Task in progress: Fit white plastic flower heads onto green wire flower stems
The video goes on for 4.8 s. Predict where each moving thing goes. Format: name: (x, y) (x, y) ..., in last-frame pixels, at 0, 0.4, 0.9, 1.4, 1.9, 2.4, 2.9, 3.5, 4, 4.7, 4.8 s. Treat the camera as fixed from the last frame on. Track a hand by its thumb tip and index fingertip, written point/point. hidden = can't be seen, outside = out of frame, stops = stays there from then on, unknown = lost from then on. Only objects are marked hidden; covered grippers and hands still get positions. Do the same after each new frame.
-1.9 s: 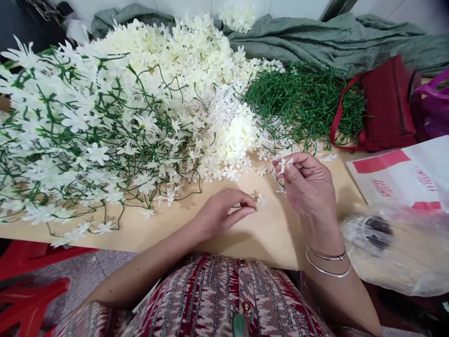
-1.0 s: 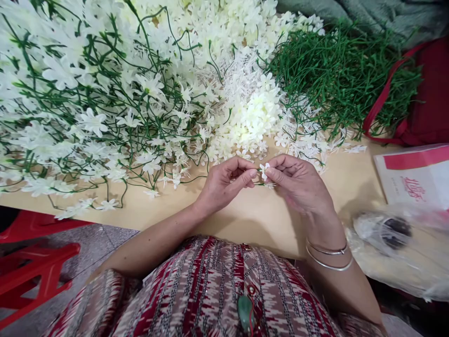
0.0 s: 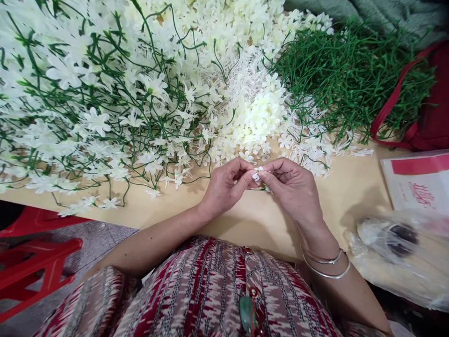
forked green wire stem with a white blossom: (255, 187) (259, 184) (258, 186) (258, 186) (259, 182) (259, 182) (257, 182) (251, 180) (249, 179) (250, 183) (250, 186)
white plastic flower head: (257, 174) (267, 170) (266, 170) (263, 173) (268, 166) (266, 166) (267, 166) (263, 168) stops
left hand: (262, 174)/(253, 177) (265, 173)/(258, 176) (263, 174)/(259, 177) (262, 174)/(258, 178) (261, 171)/(259, 171) (261, 172)/(258, 172) (259, 168)/(255, 170) (264, 172)/(257, 170) (262, 169)/(256, 171) (258, 166)/(260, 167) (259, 169)/(261, 168)
right hand: (256, 173)/(261, 175) (263, 173)/(269, 169) (265, 172)/(270, 171) (259, 175)/(267, 175) (272, 168)/(271, 160) (264, 171)/(271, 168) (267, 169)/(272, 170) (258, 172)/(263, 172) (254, 176)/(258, 166) (266, 171)/(267, 171) (266, 172)/(265, 172)

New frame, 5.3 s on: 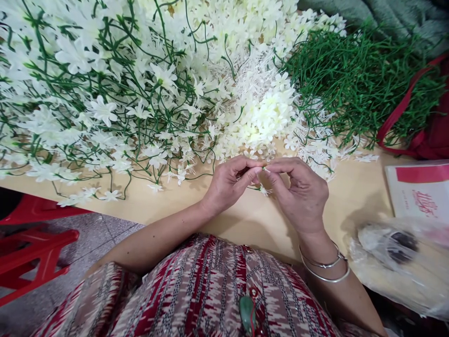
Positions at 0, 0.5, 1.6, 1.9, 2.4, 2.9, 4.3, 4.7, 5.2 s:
white plastic flower head: (266, 168) (266, 167) (267, 172) (267, 170) (265, 168) (265, 164) (274, 164) stops
left hand: (266, 171)/(267, 170) (264, 171)/(268, 171) (264, 171)/(260, 173) (265, 169)/(259, 173) (267, 169)/(259, 172) (265, 165)/(255, 167) (263, 163)/(255, 164) (265, 164)/(258, 165) (267, 167)/(260, 168)
right hand: (267, 173)/(265, 175) (265, 171)/(262, 162) (268, 171)/(270, 173) (266, 170)/(270, 171) (263, 169)/(268, 170) (268, 168)/(270, 165) (266, 170)/(274, 162) (271, 168)/(272, 166) (267, 165)/(271, 168)

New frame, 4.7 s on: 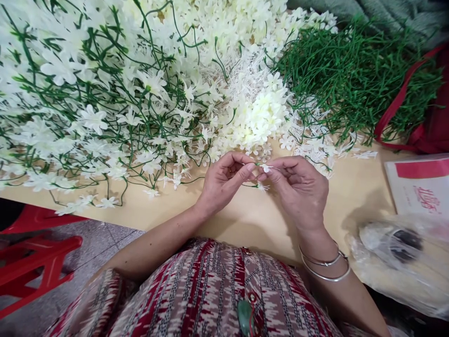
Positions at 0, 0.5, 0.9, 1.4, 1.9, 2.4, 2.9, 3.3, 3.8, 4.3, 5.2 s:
white plastic flower head: (265, 168) (266, 167) (263, 166) (259, 166) (261, 164) (261, 166) (259, 163) (258, 159) (257, 164) (254, 166) (258, 162)
right hand: (266, 170)/(267, 168) (262, 167)/(266, 169) (258, 168)/(263, 169) (256, 166)/(261, 167) (256, 165)/(261, 164) (256, 169)/(259, 170) (253, 166)/(259, 160) (254, 174)/(263, 152) (257, 169)/(260, 168) (255, 164)/(254, 167) (259, 164)/(259, 163)

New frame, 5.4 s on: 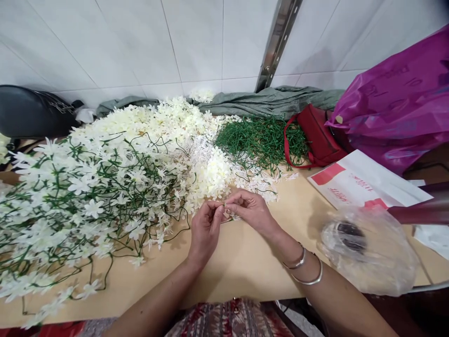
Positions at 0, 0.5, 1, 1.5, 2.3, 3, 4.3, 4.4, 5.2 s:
forked green wire stem with a white blossom: (224, 218) (223, 223) (199, 234) hidden hidden hidden hidden hidden hidden
forked green wire stem: hidden hidden hidden hidden (269, 174) hidden (231, 248) stops
white plastic flower head: hidden hidden hidden hidden hidden hidden (226, 219) (226, 218) (227, 207)
left hand: (222, 208)/(223, 211) (223, 208)/(222, 213) (201, 226)/(203, 219) (193, 240)/(198, 229) (152, 227)/(167, 212) (196, 217)/(202, 204) (227, 221)/(226, 224) (227, 219)/(224, 221) (226, 209)/(227, 206)
right hand: (224, 208)/(226, 207) (220, 208)/(224, 209) (239, 190)/(237, 191) (232, 202)/(231, 206) (263, 173)/(261, 177) (271, 178)/(273, 182) (254, 195)/(254, 194) (253, 192)/(250, 195) (244, 201)/(249, 199)

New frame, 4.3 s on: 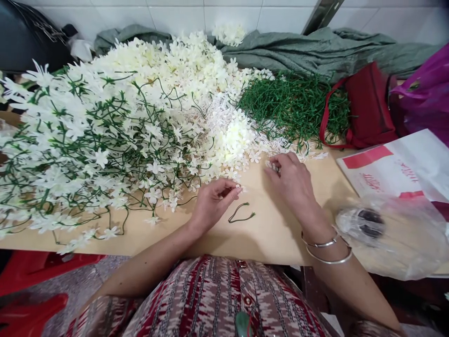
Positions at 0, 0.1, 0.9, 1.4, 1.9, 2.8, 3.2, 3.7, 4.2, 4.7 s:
white plastic flower head: (239, 188) (239, 186) (242, 176) (245, 178) (241, 178) (239, 178) (240, 178) (250, 180) (262, 170) (288, 161)
left hand: (241, 190)/(237, 192) (240, 188)/(236, 189) (243, 178)/(241, 176) (246, 182)/(246, 178) (241, 180)/(245, 175) (236, 180)/(238, 175) (238, 180)/(234, 176) (244, 184)/(246, 182) (218, 178)/(221, 173) (249, 229)/(248, 212)
right hand: (271, 167)/(270, 167) (270, 164)/(266, 167) (263, 171)/(267, 171) (252, 181)/(254, 184) (245, 180)/(246, 184) (262, 171)/(264, 167) (245, 183)/(247, 179) (248, 182)/(246, 177) (259, 173)/(268, 175) (288, 159)/(292, 161)

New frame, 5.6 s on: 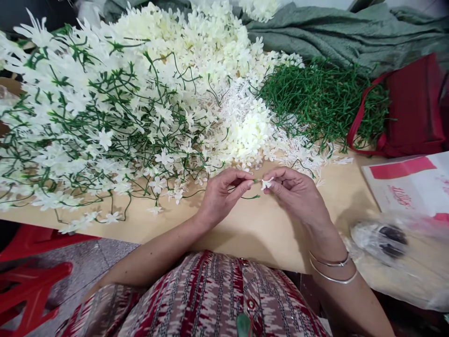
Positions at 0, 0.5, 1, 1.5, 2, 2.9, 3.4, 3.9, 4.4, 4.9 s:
forked green wire stem: (250, 194) (251, 200) (252, 200) (252, 199) (253, 200) (253, 197) (252, 200) (256, 203) (244, 202) (244, 202)
white plastic flower head: (266, 183) (262, 188) (263, 189) (259, 187) (263, 187) (261, 182) (258, 186) (261, 186) (257, 199) (257, 199)
left hand: (253, 184)/(254, 183) (257, 190)/(257, 191) (258, 189)/(257, 192) (257, 189)/(253, 191) (259, 191)/(257, 190) (255, 187)/(252, 185) (255, 189)/(253, 191) (257, 191)/(254, 193) (243, 179)/(247, 174) (244, 173)/(246, 174)
right hand: (264, 183)/(263, 181) (259, 189)/(263, 188) (257, 188)/(263, 188) (254, 188)/(261, 189) (259, 189)/(267, 187) (267, 188)/(268, 177) (257, 187)/(259, 190) (263, 185)/(267, 185) (299, 162)/(299, 161) (254, 183)/(253, 184)

